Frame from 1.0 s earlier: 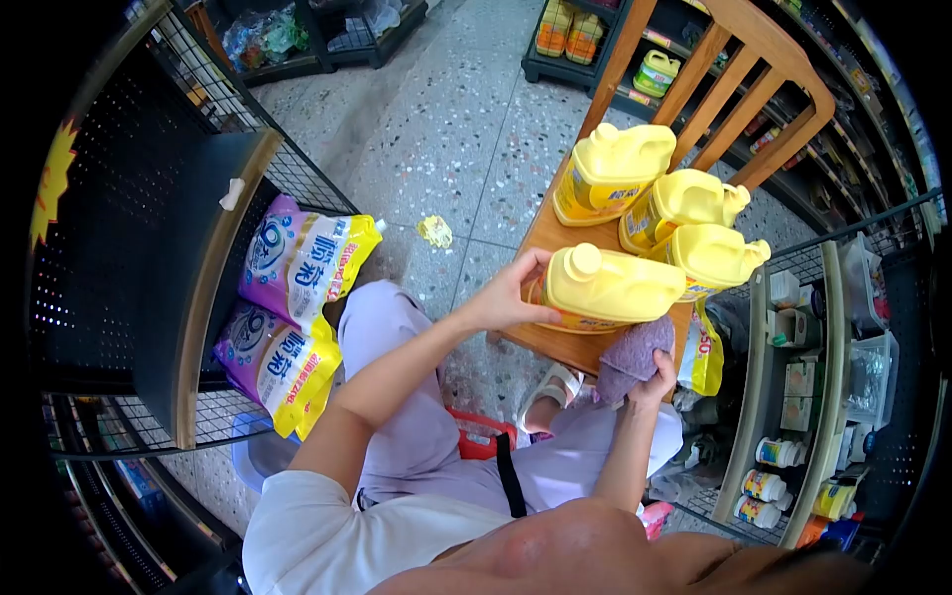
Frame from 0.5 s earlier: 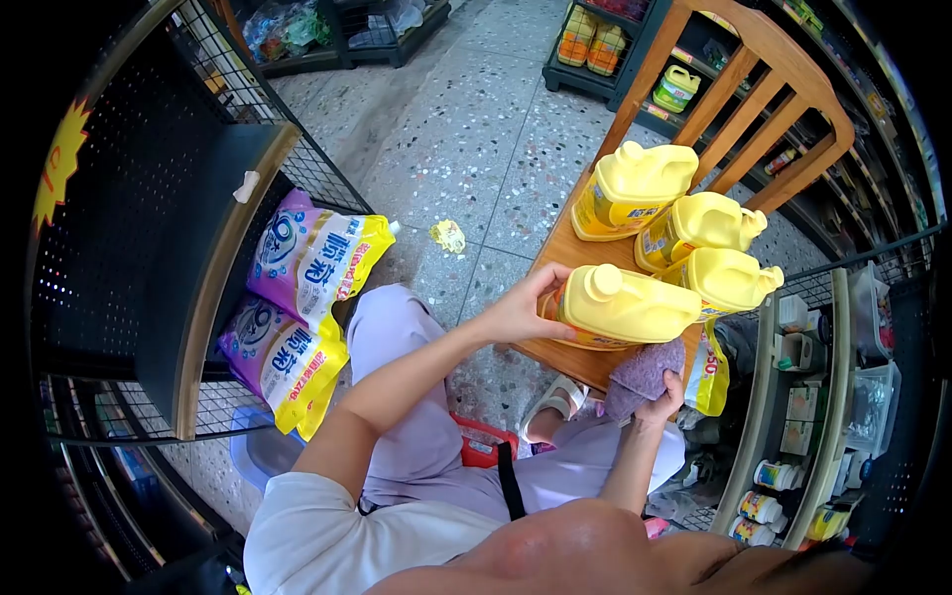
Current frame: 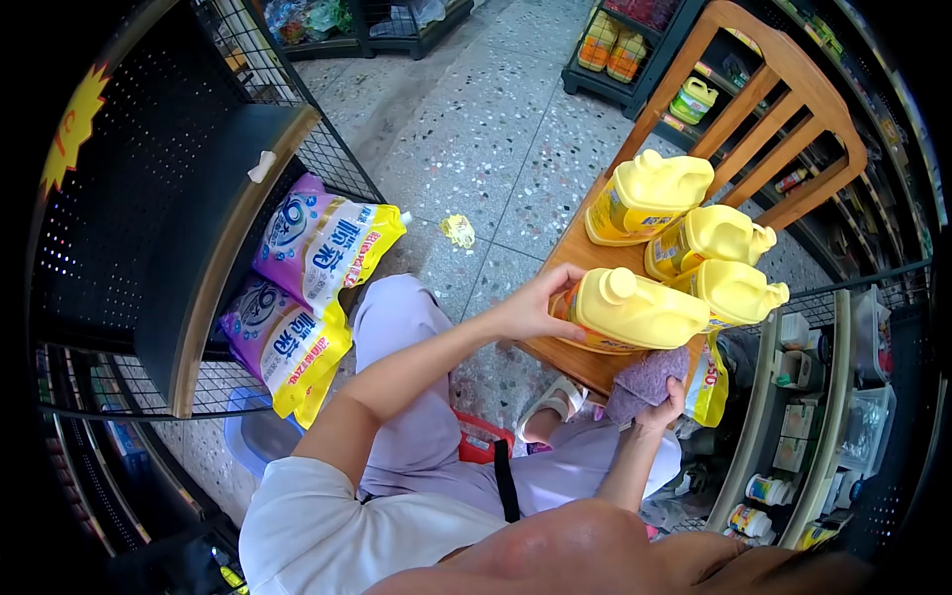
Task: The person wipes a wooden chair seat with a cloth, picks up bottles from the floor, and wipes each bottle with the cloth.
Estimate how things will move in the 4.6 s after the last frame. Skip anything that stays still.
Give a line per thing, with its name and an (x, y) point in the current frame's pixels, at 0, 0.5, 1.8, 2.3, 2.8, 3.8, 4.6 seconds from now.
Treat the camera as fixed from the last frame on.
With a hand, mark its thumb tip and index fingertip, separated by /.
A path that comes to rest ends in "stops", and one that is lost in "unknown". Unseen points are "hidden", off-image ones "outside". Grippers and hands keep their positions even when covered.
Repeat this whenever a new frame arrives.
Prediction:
yellow detergent jug: (634, 311) (633, 312) (634, 312) (632, 290) (637, 274) stops
purple cleaning cloth: (646, 382) (647, 383) (646, 379) (640, 367) (619, 323) (590, 318) (566, 341)
left hand: (582, 342)/(593, 284) (582, 342)/(593, 284) (589, 333)/(592, 280) (595, 293)/(596, 258) (598, 279)/(602, 253) (591, 258)/(598, 250) (601, 290)/(597, 250)
right hand: (671, 380)/(674, 347) (672, 381)/(674, 349) (669, 379)/(673, 344) (643, 370)/(663, 356) (597, 337)/(619, 318) (572, 333)/(587, 314) (551, 358)/(562, 336)

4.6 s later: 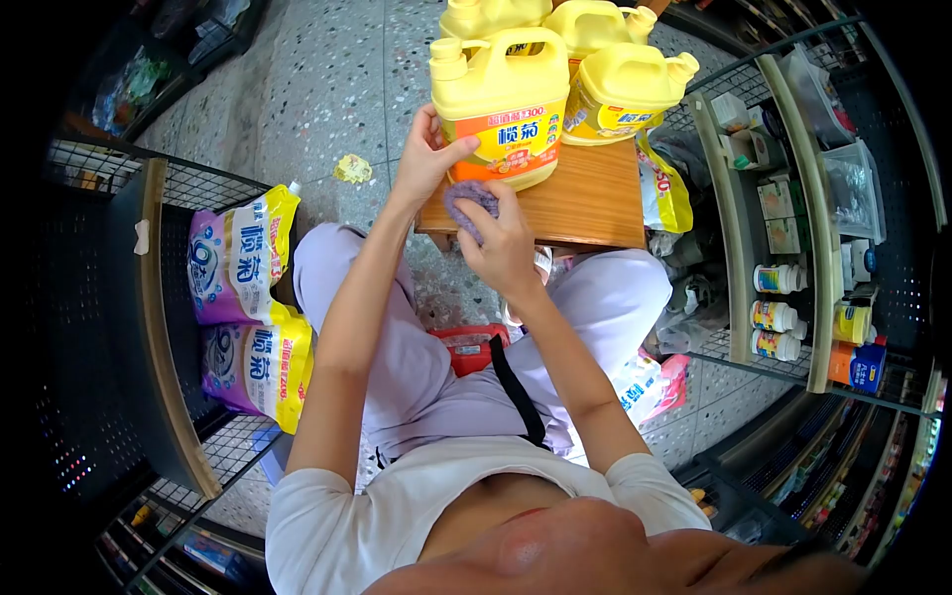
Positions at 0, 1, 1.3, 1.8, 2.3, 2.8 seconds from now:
purple cleaning cloth: (470, 205) (553, 191) (551, 191) (524, 198) (480, 201) (462, 202)
left hand: (476, 137)/(456, 104) (474, 132)/(461, 98) (473, 128)/(462, 98) (469, 122)/(462, 97) (465, 118)/(460, 95) (463, 116)/(459, 97)
right hand: (466, 230)/(462, 203) (550, 200)/(558, 177) (553, 191)/(566, 172) (522, 202)/(534, 183) (469, 222)/(475, 196) (461, 219)/(459, 199)

